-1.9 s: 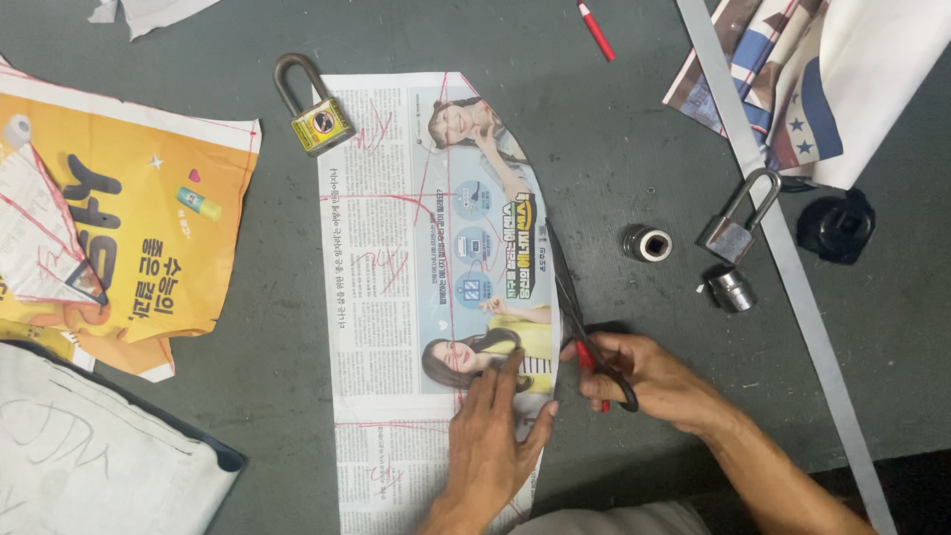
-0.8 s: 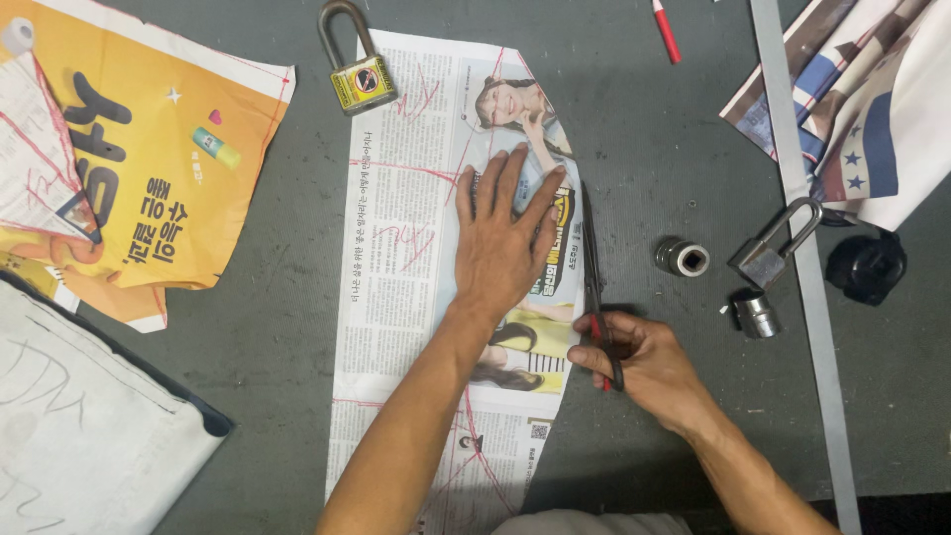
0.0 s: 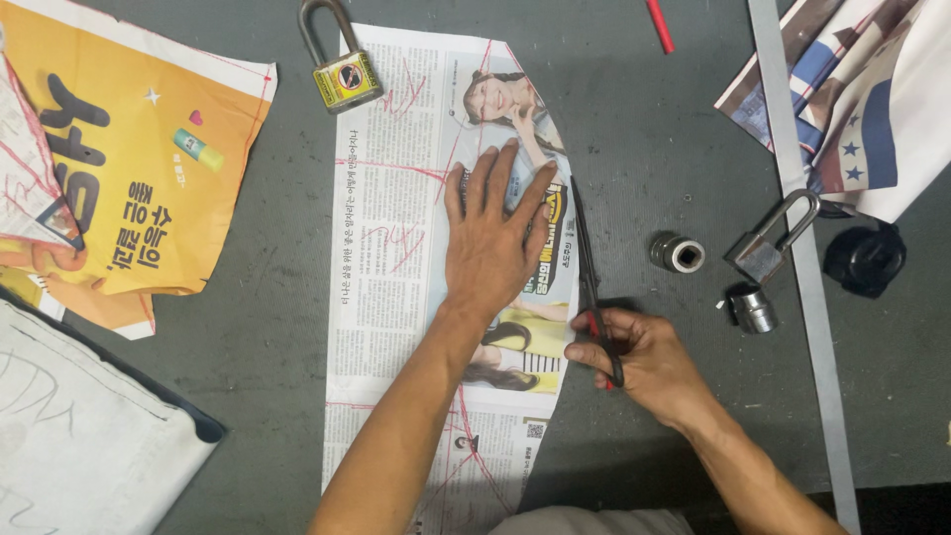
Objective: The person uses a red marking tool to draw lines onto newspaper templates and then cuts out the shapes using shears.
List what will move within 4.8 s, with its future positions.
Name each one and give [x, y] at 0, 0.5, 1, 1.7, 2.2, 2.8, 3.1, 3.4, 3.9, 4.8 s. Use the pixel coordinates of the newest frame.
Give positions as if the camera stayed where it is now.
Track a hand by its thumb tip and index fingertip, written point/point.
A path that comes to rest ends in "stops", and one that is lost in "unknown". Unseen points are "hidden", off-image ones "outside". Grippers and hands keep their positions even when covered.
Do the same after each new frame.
red and black handled shears: [591, 297] [592, 282] [597, 268] [600, 237] [591, 218] [588, 194] [582, 175] [579, 170] [566, 149] [686, 217]
left hand: [546, 211]/[550, 167] [544, 211]/[544, 161] [544, 208]/[540, 156] [548, 203]/[529, 106] [548, 203]/[530, 82] [548, 201]/[529, 77] [548, 202]/[522, 73] [548, 202]/[518, 73] [546, 187]/[512, 70] [493, 220]/[485, 158]
right hand: [572, 354]/[572, 335] [574, 343]/[578, 323] [580, 330]/[587, 309] [585, 300]/[594, 283] [579, 281]/[590, 268] [580, 258]/[593, 247] [576, 242]/[589, 229] [576, 240]/[589, 220] [562, 219]/[578, 203] [645, 276]/[656, 252]

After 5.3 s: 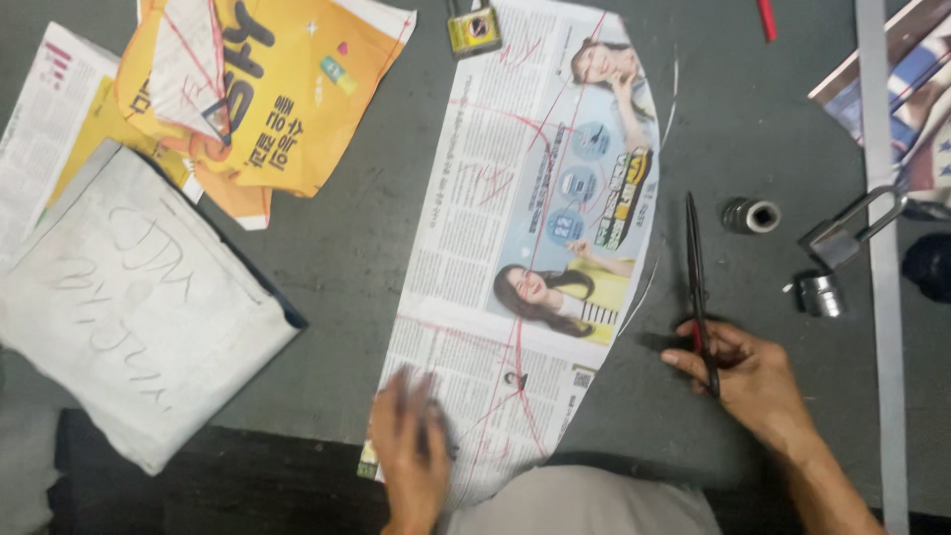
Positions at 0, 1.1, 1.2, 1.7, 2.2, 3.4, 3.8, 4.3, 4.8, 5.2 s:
red and black handled shears: [698, 305] [734, 292] stops
curved newspaper template with blue advert: [516, 260] [524, 251] [521, 255] [518, 263] [532, 236] [449, 249] [426, 226] stops
padlock with yellow label: [473, 22] [473, 22] [473, 22] [473, 22] [462, 24] [622, 79] [611, 74] stops
red marking pencil: [767, 16] [767, 16] [767, 16] [767, 16] [767, 16] [767, 16] [767, 16] [767, 16] [767, 16] [727, 16]
left hand: [435, 417]/[423, 384] [392, 449]/[384, 449] [388, 446]/[380, 448] [387, 410]/[382, 407] [420, 276]/[412, 258] [469, 351]/[461, 346] [472, 404]/[496, 410] [540, 259]/[531, 217] [494, 277]/[521, 212] [533, 250]/[514, 202]
right hand: [672, 361]/[682, 338] [711, 253]/[734, 200] [664, 190]/[675, 143] [488, 78]/[499, 9] [455, 63]/[441, 9] [601, 120]/[596, 75] [809, 164]/[827, 141] [845, 274]/[851, 260] [942, 178]/[940, 173] [736, 17]/outside

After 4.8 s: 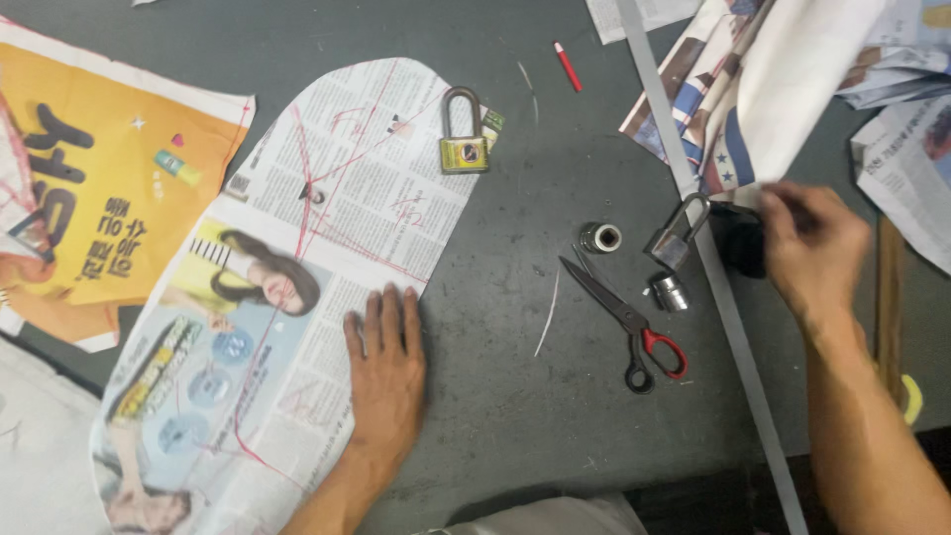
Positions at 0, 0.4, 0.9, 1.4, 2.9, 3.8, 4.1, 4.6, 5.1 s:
red marking pencil: [568, 67] [544, 70] [333, 105] [261, 210] [297, 239] [272, 203] [285, 220] [293, 218] [303, 239]
left hand: [390, 366]/[402, 295] [420, 333]/[387, 291] [366, 296]/[317, 260] [357, 324]/[295, 292] stops
right hand: [769, 199]/[766, 194] [566, 73]/[583, 52] [381, 103]/[373, 100] [298, 221]/[277, 210] [335, 255]/[319, 250] [296, 215]/[286, 208] [310, 233]/[303, 227] [322, 232]/[316, 227] [339, 253]/[333, 253]

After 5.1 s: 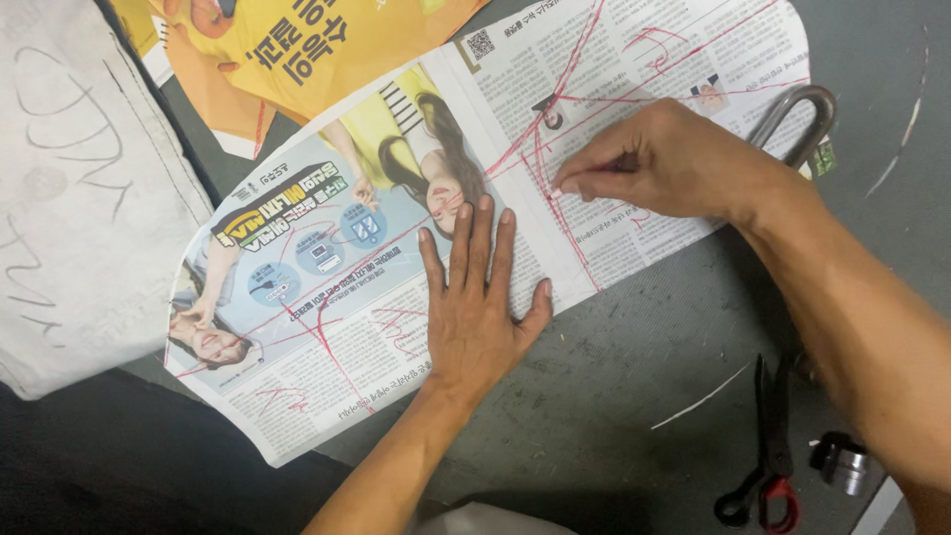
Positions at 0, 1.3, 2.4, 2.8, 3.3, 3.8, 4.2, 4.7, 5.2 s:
curved newspaper template with blue advert: [468, 227] [468, 227] [468, 227] [468, 227] [476, 248] [436, 198] [430, 194] [561, 285] [581, 279]
padlock with yellow label: [788, 140] [788, 140] [788, 140] [770, 171] [769, 283] [681, 375] [748, 332] [841, 393] [718, 369]
red marking pencil: [587, 181] [581, 111] [706, 100] [784, 101] [805, 254] [695, 369] [758, 342] [859, 403] [725, 376]
left hand: [544, 283]/[503, 216] [541, 279]/[499, 214] [539, 276]/[516, 211] [549, 292]/[526, 227] [523, 347]/[540, 288] [441, 321]/[483, 280] [477, 274]/[463, 204] [516, 389]/[565, 367] [434, 134]/[360, 52]
right hand: [581, 201]/[565, 190] [560, 118]/[552, 104] [680, 162]/[645, 145] [698, 198]/[753, 120] [742, 306]/[792, 230] [652, 395]/[684, 353] [707, 352]/[739, 332] [799, 401]/[864, 394] [664, 399]/[704, 368]

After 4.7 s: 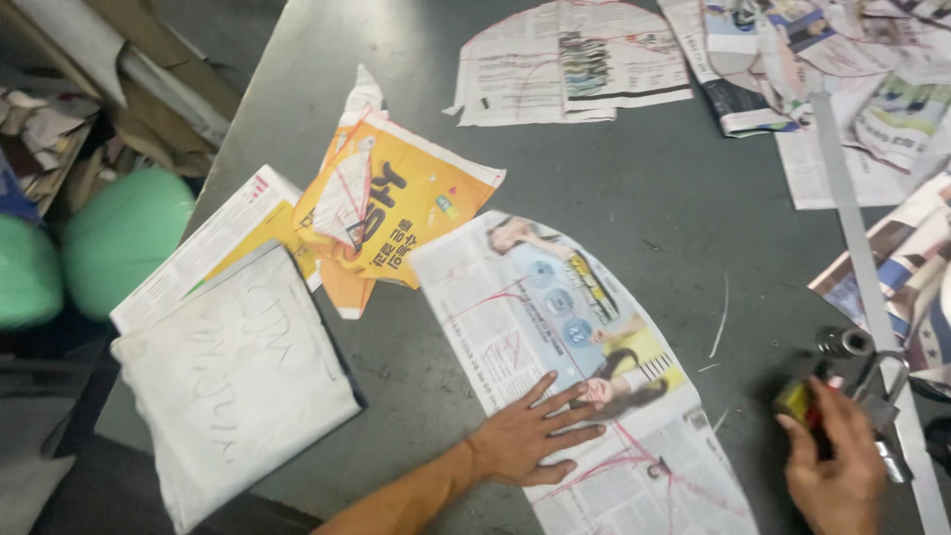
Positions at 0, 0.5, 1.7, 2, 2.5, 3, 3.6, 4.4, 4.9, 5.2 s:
red and black handled shears: [813, 462] [813, 462] [813, 462] [813, 462] [813, 462] [813, 462] [813, 462] outside outside outside
curved newspaper template with blue advert: [582, 386] [597, 385] [584, 332] [569, 324] [571, 351] [601, 369] stops
padlock with yellow label: [802, 395] [706, 397] [554, 275] [542, 230] [515, 220] [522, 223] [522, 223] hidden hidden hidden
red marking pencil: [822, 401] [714, 402] [564, 282] [543, 237] [522, 215] [690, 445] outside outside stops
left hand: [573, 467]/[601, 429] [480, 294]/[441, 264] [467, 242]/[492, 205] [476, 237]/[486, 199] [483, 236]/[474, 195] [561, 392]/[558, 340] [638, 509]/[636, 448] outside/[651, 461] outside/[669, 476] [663, 532]/[661, 464]
right hand: [790, 421]/[813, 388] [689, 443]/[693, 395] [550, 314]/[539, 272] [531, 261]/[520, 222] [504, 243]/[502, 206] [656, 459]/[664, 426] outside outside outside outside

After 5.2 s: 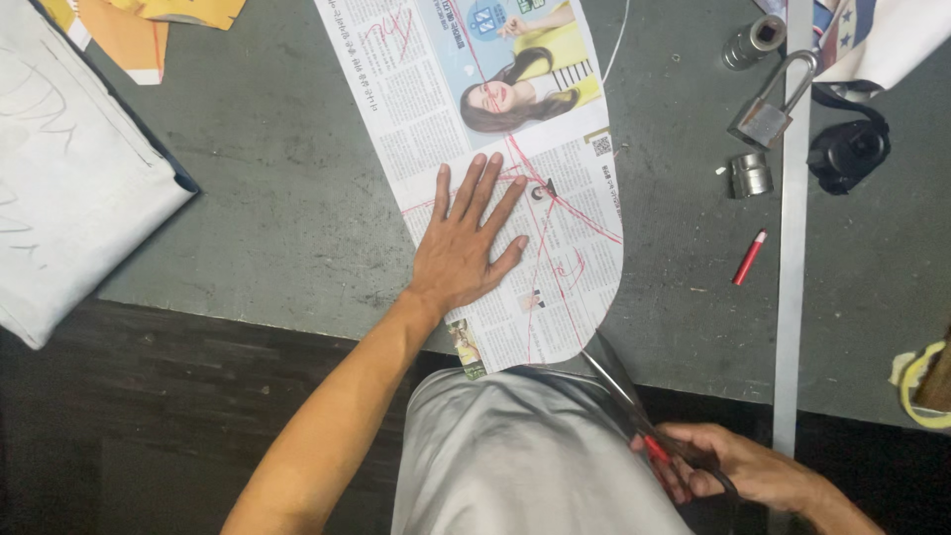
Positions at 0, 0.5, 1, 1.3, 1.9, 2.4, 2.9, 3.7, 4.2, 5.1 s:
red and black handled shears: [642, 421] [667, 340] [700, 293] [704, 288] [702, 311] [703, 282] [704, 280] [699, 284] stops
right hand: [681, 478]/[647, 452] [700, 396]/[668, 374] [734, 366]/[717, 329] [739, 358]/[720, 316] [737, 384]/[733, 352] [737, 348]/[733, 313] [738, 351]/[737, 314] [737, 354]/[733, 305] [736, 357]/[730, 310] [732, 357]/[727, 319]

